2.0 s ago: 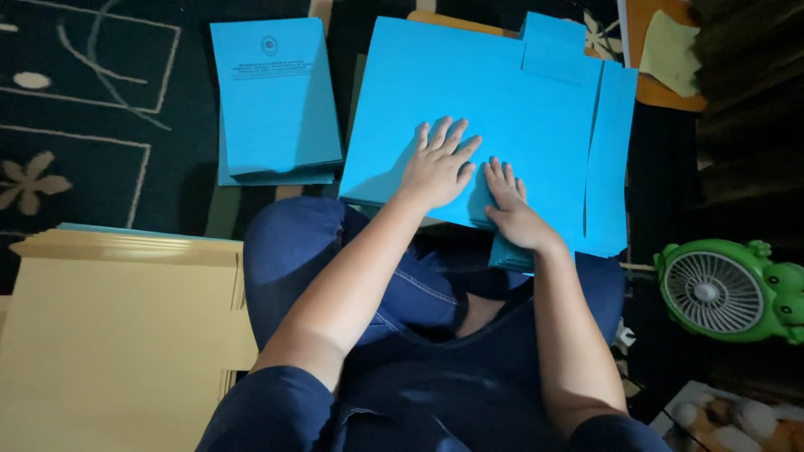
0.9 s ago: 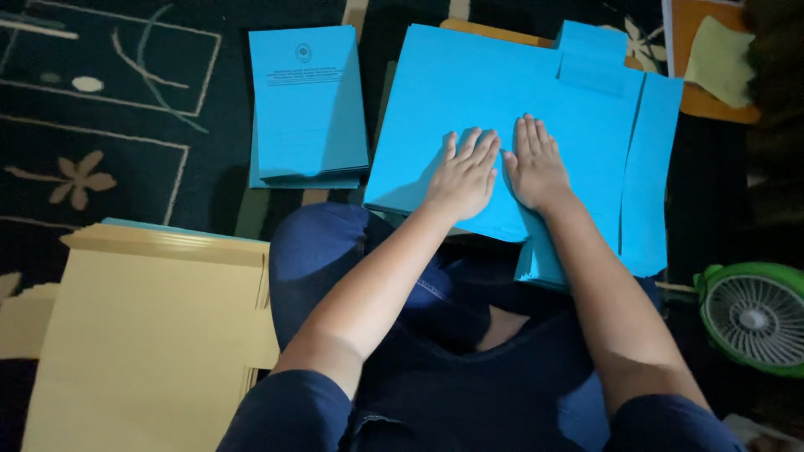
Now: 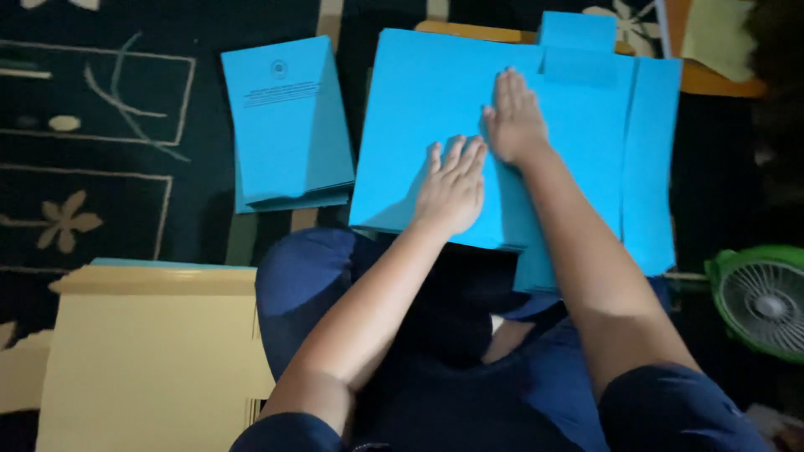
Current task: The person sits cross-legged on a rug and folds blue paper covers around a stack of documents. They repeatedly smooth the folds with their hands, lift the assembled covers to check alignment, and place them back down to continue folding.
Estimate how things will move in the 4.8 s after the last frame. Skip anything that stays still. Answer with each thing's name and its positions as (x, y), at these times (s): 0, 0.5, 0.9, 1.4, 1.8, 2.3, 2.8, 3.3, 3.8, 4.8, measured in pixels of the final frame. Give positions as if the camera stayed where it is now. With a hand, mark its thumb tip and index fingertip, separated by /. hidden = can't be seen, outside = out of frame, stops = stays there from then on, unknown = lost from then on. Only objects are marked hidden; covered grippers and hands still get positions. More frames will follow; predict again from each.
left hand: (482, 178)/(483, 144) (504, 201)/(500, 158) (502, 198)/(504, 161) (500, 198)/(504, 159) (502, 196)/(504, 159) (500, 195)/(503, 158) (498, 192)/(498, 158) (505, 190)/(513, 156) stops
right hand: (486, 107)/(503, 74) (566, 227)/(580, 219) (553, 243)/(566, 257) (515, 199)/(533, 199) (527, 195)/(545, 169) (570, 208)/(617, 191) (581, 215)/(627, 203) (569, 191)/(629, 176) (601, 207)/(632, 185) (612, 207)/(635, 180)

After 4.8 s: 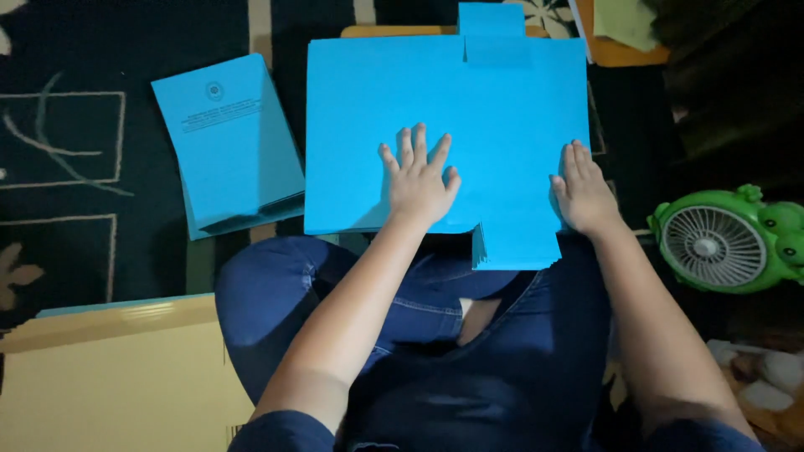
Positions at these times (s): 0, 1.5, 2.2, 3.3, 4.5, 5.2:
left hand: (452, 170)/(447, 138) (448, 173)/(443, 140) (299, 138)/(306, 139) (242, 133)/(237, 139) (207, 192)/(192, 198) (197, 196)/(184, 199)
right hand: (552, 176)/(569, 149) (542, 142)/(584, 128) (634, 122)/(624, 134) (319, 213)/(312, 181) (246, 237)/(275, 205) (247, 232)/(275, 202)

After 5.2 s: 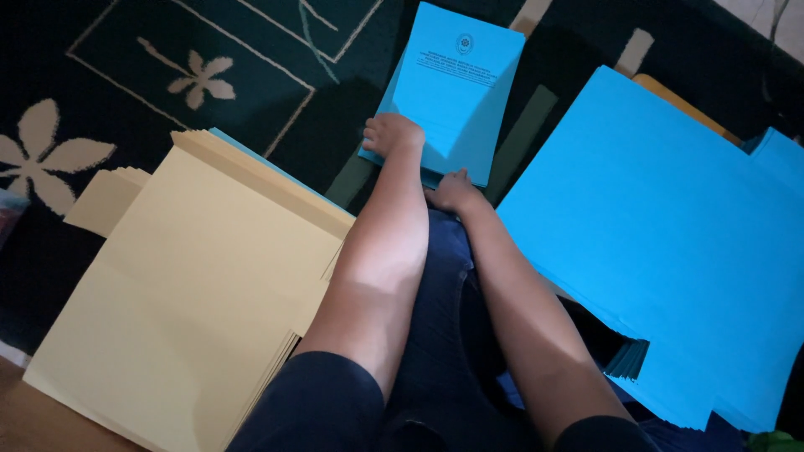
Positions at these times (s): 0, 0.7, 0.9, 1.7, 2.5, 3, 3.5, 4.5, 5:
blue paper folder: (450, 93) (562, 46) (774, 184) (754, 288) (755, 284) (753, 275) (731, 275) (666, 235) (665, 233)
left hand: (399, 127)/(384, 121) (514, 55)/(516, 37) (640, 201)/(625, 180) (662, 313)/(686, 263) (653, 312)/(680, 263) (651, 288)/(673, 267) (659, 239)/(672, 218) (645, 258)/(664, 228) (648, 255)/(658, 222)
right hand: (418, 187)/(450, 176) (578, 179)/(631, 153) outside (776, 368)/(797, 358) (794, 371)/(797, 361) (678, 331)/(685, 308) (686, 311)/(661, 274) (633, 266)/(656, 233) (635, 253)/(659, 225)

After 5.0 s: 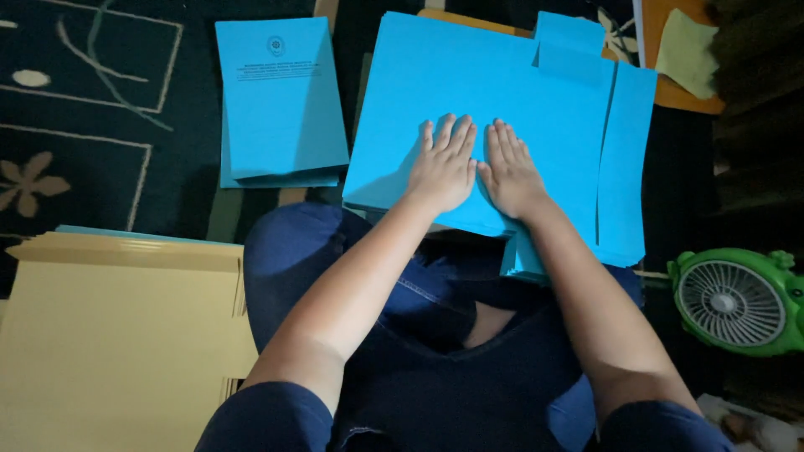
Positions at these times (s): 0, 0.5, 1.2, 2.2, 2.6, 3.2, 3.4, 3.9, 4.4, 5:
left hand: (475, 160)/(475, 129) (476, 159)/(473, 127) (468, 162)/(469, 130) (477, 158)/(481, 132) (491, 183)/(509, 170) (505, 204)/(507, 172) (504, 193)/(509, 172) (495, 180)/(511, 172) (497, 185)/(513, 170) (524, 213)/(520, 162)
right hand: (479, 163)/(490, 130) (485, 72)/(501, 44) (486, 99)/(501, 71) (549, 207)/(555, 191) (565, 192)/(563, 191) (512, 195)/(519, 201) (547, 183)/(549, 195) (537, 188)/(553, 168) (620, 226)/(639, 209) (596, 155)/(618, 134)

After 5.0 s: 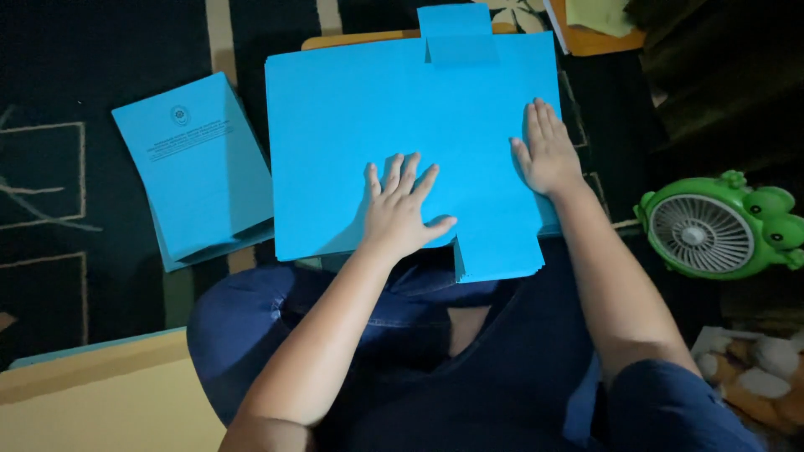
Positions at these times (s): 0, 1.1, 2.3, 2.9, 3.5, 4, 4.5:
left hand: (452, 220)/(435, 170) (448, 211)/(430, 165) (446, 214)/(426, 168) (461, 143)/(437, 107) (444, 133)/(430, 101) (355, 208)/(363, 194) (198, 239)/(165, 244)
right hand: (513, 137)/(530, 108) (512, 136)/(526, 102) (459, 54)/(470, 25) (526, 152)/(545, 126) (526, 152)/(546, 125) (522, 162)/(516, 142) (247, 234)/(242, 212)

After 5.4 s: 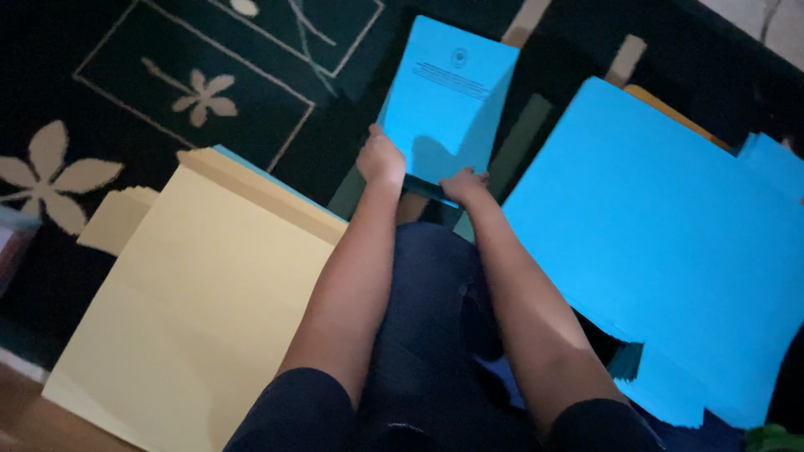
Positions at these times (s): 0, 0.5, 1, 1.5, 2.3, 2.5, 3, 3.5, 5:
blue paper folder: (446, 103) (594, 95) (735, 289) (736, 291) (744, 285) (751, 281) (713, 268) (665, 253) (649, 247)
left hand: (384, 142)/(377, 132) (516, 163)/(513, 144) (656, 273)/(674, 261) (650, 322)/(677, 276) (645, 318)/(673, 274) (647, 317)/(670, 274) (647, 230)/(662, 213) (654, 262)/(674, 241) (636, 253)/(652, 219)
right hand: (435, 179)/(472, 172) (659, 243)/(666, 221) (754, 373)/(786, 364) (758, 375)/(784, 367) (789, 389)/outside outside/(779, 347) (635, 295)/(652, 264) (629, 297)/(644, 263) (662, 193)/(686, 172)

